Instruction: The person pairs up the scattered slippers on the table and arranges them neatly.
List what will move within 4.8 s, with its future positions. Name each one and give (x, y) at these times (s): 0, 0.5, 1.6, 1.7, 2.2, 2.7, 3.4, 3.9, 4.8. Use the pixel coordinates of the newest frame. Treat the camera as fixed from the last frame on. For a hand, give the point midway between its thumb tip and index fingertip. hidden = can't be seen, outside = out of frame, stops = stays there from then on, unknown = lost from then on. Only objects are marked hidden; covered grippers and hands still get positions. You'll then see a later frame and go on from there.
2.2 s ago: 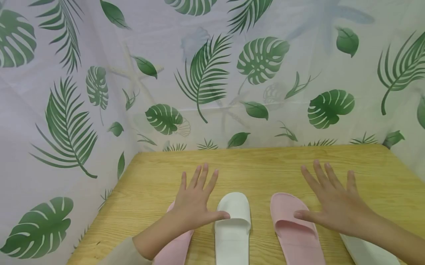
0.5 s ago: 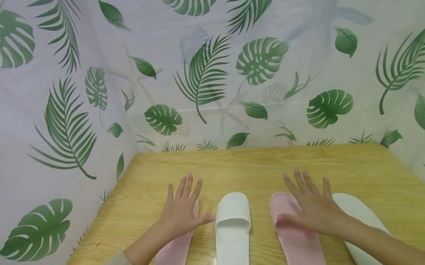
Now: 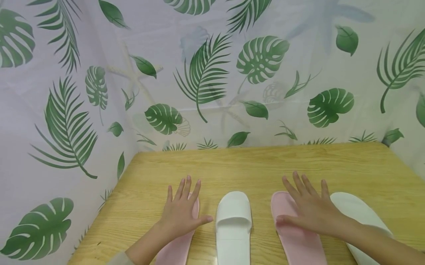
left hand: (213, 193) (213, 194) (209, 200) (209, 200) (208, 203) (207, 208) (207, 208) (204, 207) (202, 205)
right hand: (281, 191) (280, 191) (278, 197) (277, 199) (275, 206) (275, 208) (276, 208) stops

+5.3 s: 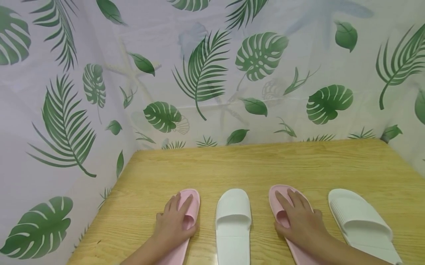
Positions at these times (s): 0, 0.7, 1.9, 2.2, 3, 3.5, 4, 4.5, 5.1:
pink slipper: (179, 230) (182, 227) (185, 222) (185, 220) (185, 216) (184, 215) (182, 213) (181, 210) (182, 204)
pink slipper: (297, 225) (297, 223) (295, 216) (292, 212) (287, 203) (283, 199) (277, 196) (273, 191) (267, 187)
left hand: (203, 203) (205, 201) (209, 197) (209, 195) (209, 191) (208, 190) (206, 187) (204, 185) (205, 180)
right hand: (277, 200) (276, 196) (272, 188) (271, 185) (267, 178) (264, 175) (259, 172) (254, 169) (249, 165)

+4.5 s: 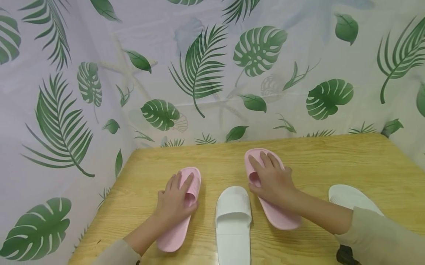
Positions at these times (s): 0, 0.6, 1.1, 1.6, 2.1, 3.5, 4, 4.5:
pink slipper: (180, 208) (181, 203) (179, 198) (179, 195) (180, 192) (181, 184) (180, 180) (180, 174)
pink slipper: (272, 188) (267, 185) (260, 182) (254, 176) (250, 173) (232, 160) (226, 160) (221, 162)
left hand: (204, 183) (204, 178) (203, 172) (204, 171) (203, 169) (203, 162) (202, 159) (201, 155)
right hand: (253, 166) (248, 163) (243, 161) (237, 157) (234, 154) (221, 145) (216, 144) (212, 146)

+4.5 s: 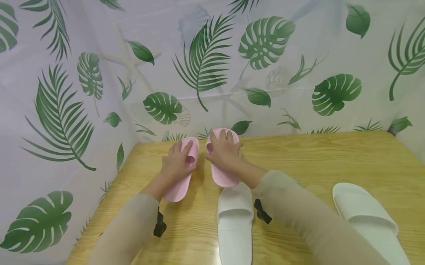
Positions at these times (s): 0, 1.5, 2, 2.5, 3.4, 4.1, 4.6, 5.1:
pink slipper: (224, 158) (212, 172) stops
left hand: (203, 150) (199, 157) (197, 159) (197, 158) (198, 159) stops
right hand: (215, 142) (205, 159) (207, 158) (212, 155) (217, 161) (217, 157) (217, 156) (221, 152)

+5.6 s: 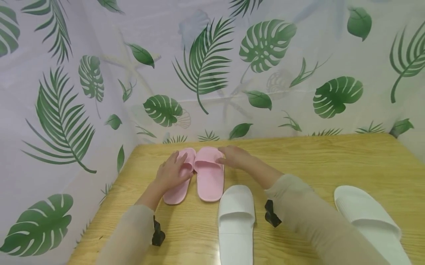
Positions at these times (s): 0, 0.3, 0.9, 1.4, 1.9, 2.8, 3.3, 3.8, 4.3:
left hand: (199, 160) (200, 160) (208, 163) (218, 171) (227, 179) (243, 199) (253, 213) (257, 212) (262, 203)
right hand: (224, 153) (223, 154) (229, 154) (235, 162) (246, 172) (272, 184) (292, 192) (314, 198) (330, 201)

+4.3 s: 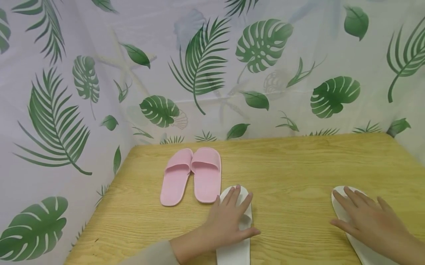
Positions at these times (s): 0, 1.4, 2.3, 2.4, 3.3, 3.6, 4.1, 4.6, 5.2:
white slipper: (234, 227) (239, 225) (241, 225) (242, 225) (245, 222) (247, 220) (250, 218) (253, 215) (255, 211)
white slipper: (369, 226) (365, 227) (362, 227) (361, 226) (354, 222) (351, 221) (348, 220) (343, 217) (338, 214)
left hand: (259, 204) (260, 200) (262, 199) (263, 199) (266, 194) (267, 193) (270, 191) (272, 188) (274, 185)
right hand: (327, 201) (329, 202) (326, 202) (325, 202) (318, 197) (315, 196) (311, 193) (308, 190) (305, 187)

